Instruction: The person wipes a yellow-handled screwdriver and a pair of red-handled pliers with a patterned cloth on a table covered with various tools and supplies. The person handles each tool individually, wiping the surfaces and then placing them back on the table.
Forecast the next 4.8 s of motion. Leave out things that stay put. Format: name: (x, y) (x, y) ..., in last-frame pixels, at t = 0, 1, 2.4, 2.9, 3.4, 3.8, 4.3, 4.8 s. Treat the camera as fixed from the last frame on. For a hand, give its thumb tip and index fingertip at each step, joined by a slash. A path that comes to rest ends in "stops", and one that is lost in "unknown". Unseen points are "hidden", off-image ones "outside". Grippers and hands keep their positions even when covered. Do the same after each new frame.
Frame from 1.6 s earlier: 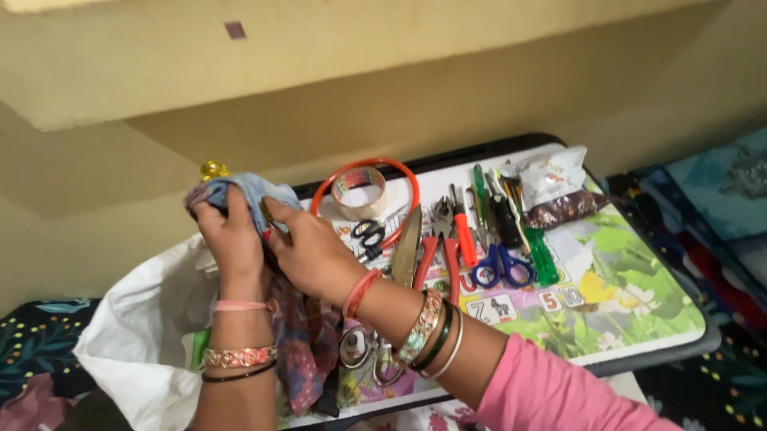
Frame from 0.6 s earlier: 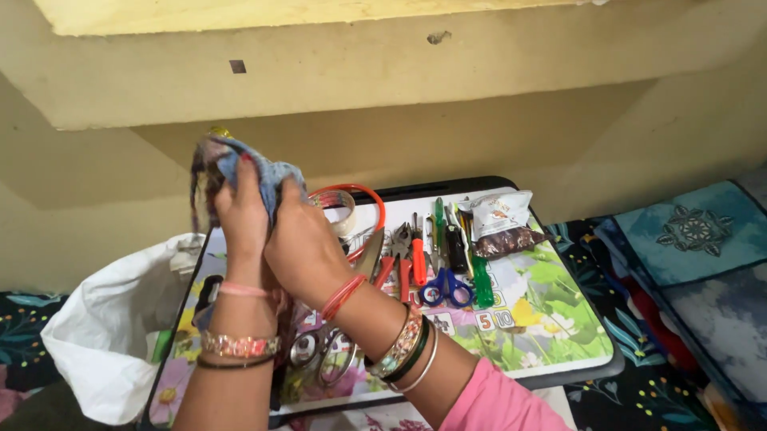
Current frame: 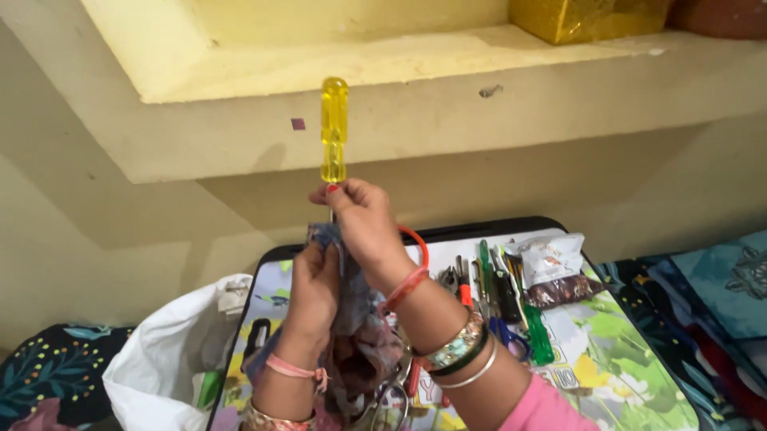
yellow-handled screwdriver: (333, 210) (362, 222) hidden (331, 245) (59, 310) (21, 332) (70, 318) (102, 295)
patterned cloth: (354, 317) (363, 311) (343, 314) (322, 322) stops
white bag: (168, 353) (168, 353) (168, 353) (168, 353) (168, 353) (145, 332) (134, 330) (133, 322)
left hand: (335, 243)/(346, 253) (344, 230)/(358, 233) (329, 258)/(323, 254) (330, 222)/(341, 226) (112, 283)/(107, 278) (123, 301)/(123, 303) (152, 300)/(150, 299) (73, 306)/(67, 306)
right hand: (330, 188)/(319, 192) (388, 104)/(375, 151) unknown

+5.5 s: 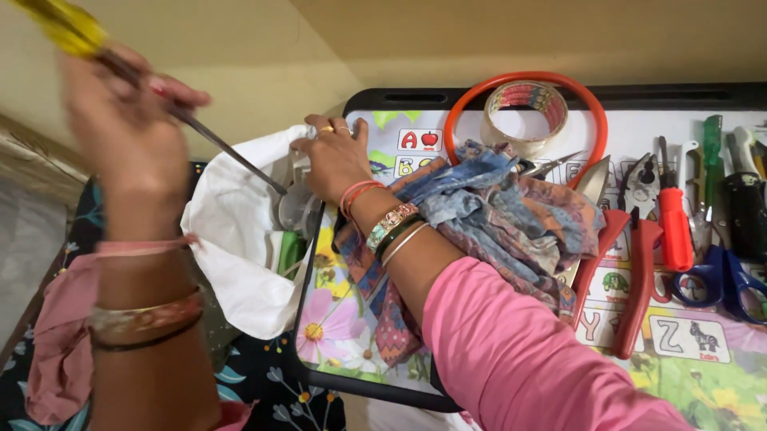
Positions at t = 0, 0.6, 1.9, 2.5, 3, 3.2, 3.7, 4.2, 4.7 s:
yellow-handled screwdriver: (150, 90) (278, 157) (304, 157) (253, 151) (263, 137) (252, 110) (266, 169) (280, 197) (281, 158)
white bag: (249, 233) (280, 234) (272, 228) (264, 227) (266, 228) (264, 224) (271, 233) (268, 241) (269, 243)
left hand: (122, 68)/(126, 70) (283, 159)/(277, 152) (247, 148)/(238, 123) (242, 91)/(227, 81) (253, 64)/(230, 56) (222, 30)/(209, 32) (273, 90)/(252, 87) (296, 175)/(289, 164) (289, 173)/(269, 168)
right hand: (314, 178)/(296, 148) (311, 174)/(299, 126) (288, 178)/(298, 133) (315, 175)/(307, 117) (311, 178)/(305, 115) (315, 173)/(307, 111) (312, 177)/(310, 112) (308, 176)/(303, 124) (314, 176)/(298, 131)

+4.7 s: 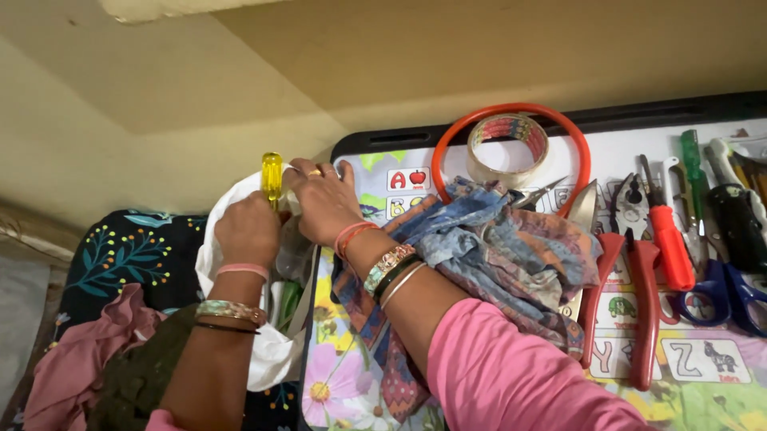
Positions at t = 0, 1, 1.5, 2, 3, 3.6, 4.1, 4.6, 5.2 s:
yellow-handled screwdriver: (273, 201) (292, 242) (279, 230) (262, 208) (289, 216) stops
white bag: (264, 293) (250, 269) (238, 260) (266, 274) (262, 267) (253, 233) stops
left hand: (283, 214)/(263, 210) (185, 190)/(180, 188) (294, 222)/(276, 205) (269, 212)/(254, 217) (236, 203)/(195, 181) (325, 167)/(308, 152) (602, 208)/(607, 191) (627, 252)/(602, 237) (631, 216)/(606, 215)
right hand: (307, 217)/(288, 174) (301, 177)/(303, 173) (295, 168)/(303, 171) (298, 162)/(304, 161) (304, 173)/(305, 155) (350, 190)/(351, 153) (643, 178)/(625, 147) (673, 183)/(651, 160) (667, 180)/(672, 145)

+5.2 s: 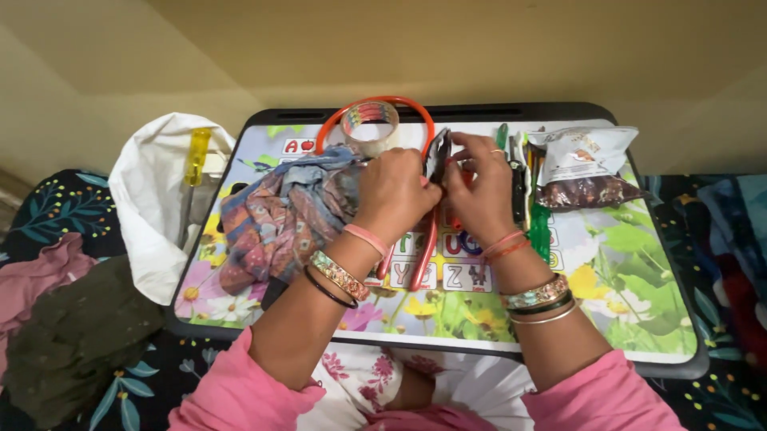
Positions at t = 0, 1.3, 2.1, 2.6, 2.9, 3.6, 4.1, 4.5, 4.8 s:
patterned cloth: (285, 218) (317, 185) (306, 181) (315, 189) (341, 181) (319, 188) (332, 157) (349, 198) (324, 210)
red-handled pliers: (425, 210) (383, 187) (387, 215) (386, 229) (370, 206) (372, 200) (359, 193) (363, 258) (360, 213)
left hand: (431, 185)/(416, 183) (311, 163)/(307, 146) (382, 176)/(393, 161) (392, 191)/(405, 184) (358, 124)/(358, 127) (390, 154)/(379, 161) (333, 84)/(331, 106) (366, 146)/(350, 127) (336, 118)/(351, 146)
right hand: (453, 162)/(453, 137) (398, 189)/(401, 208) (392, 202)/(394, 221) (388, 200)/(391, 219) (380, 201)/(383, 221) (374, 200)/(383, 222) (368, 200)/(369, 218) (360, 207)/(347, 210) (364, 200)/(356, 223)

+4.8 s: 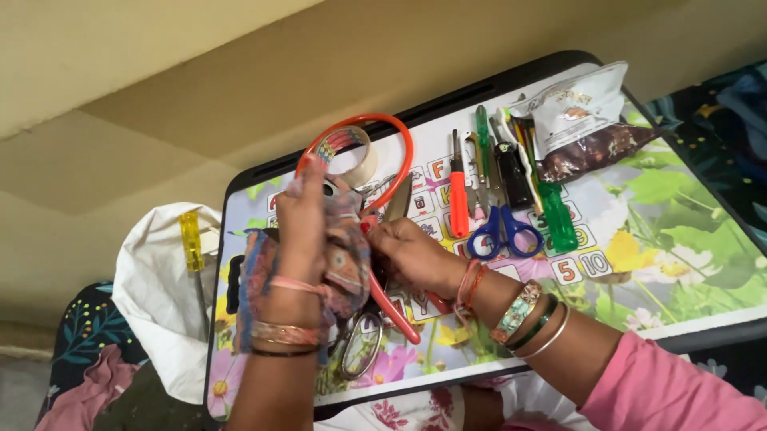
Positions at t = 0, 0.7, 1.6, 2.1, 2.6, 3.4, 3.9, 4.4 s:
patterned cloth: (330, 257) (353, 230) (364, 243) (337, 288) (342, 291) (362, 266) (357, 252) (331, 243)
red-handled pliers: (369, 245) (396, 292) (379, 225) (371, 239) (376, 240) (385, 207) (390, 232) (348, 226)
left hand: (308, 159)/(335, 180) (346, 190)/(318, 158) (356, 198)/(348, 214) (345, 243)/(351, 221) (341, 237)/(349, 222) (358, 212)/(365, 204) (363, 189)/(365, 174) (295, 177)/(316, 166)
right hand: (368, 230)/(369, 256) (375, 233)/(363, 233) (389, 229)/(371, 225) (384, 224)/(406, 255) (389, 222)/(400, 256) (403, 205)/(395, 232) (390, 205)/(410, 239) (357, 212)/(377, 248)

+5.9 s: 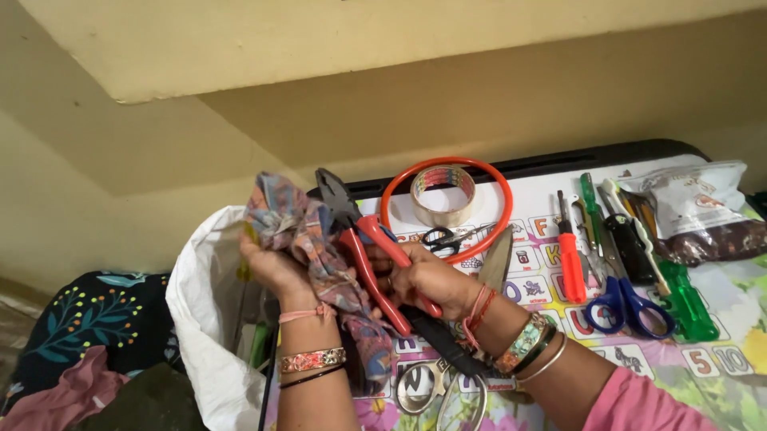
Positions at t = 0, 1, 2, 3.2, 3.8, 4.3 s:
patterned cloth: (324, 263) (342, 261) (347, 258) (341, 266) (325, 266) (341, 284)
red-handled pliers: (362, 233) (369, 258) (368, 257) (367, 257) (363, 233) (375, 228)
left hand: (242, 229)/(262, 203) (296, 193)/(309, 191) (321, 204)/(312, 188) (319, 185)/(334, 200) (298, 202)/(306, 205) (342, 217)/(351, 222)
right hand: (403, 297)/(358, 257) (385, 293)/(368, 280) (391, 292)/(370, 281) (402, 301)/(356, 272) (391, 292)/(356, 258) (393, 282)/(368, 247)

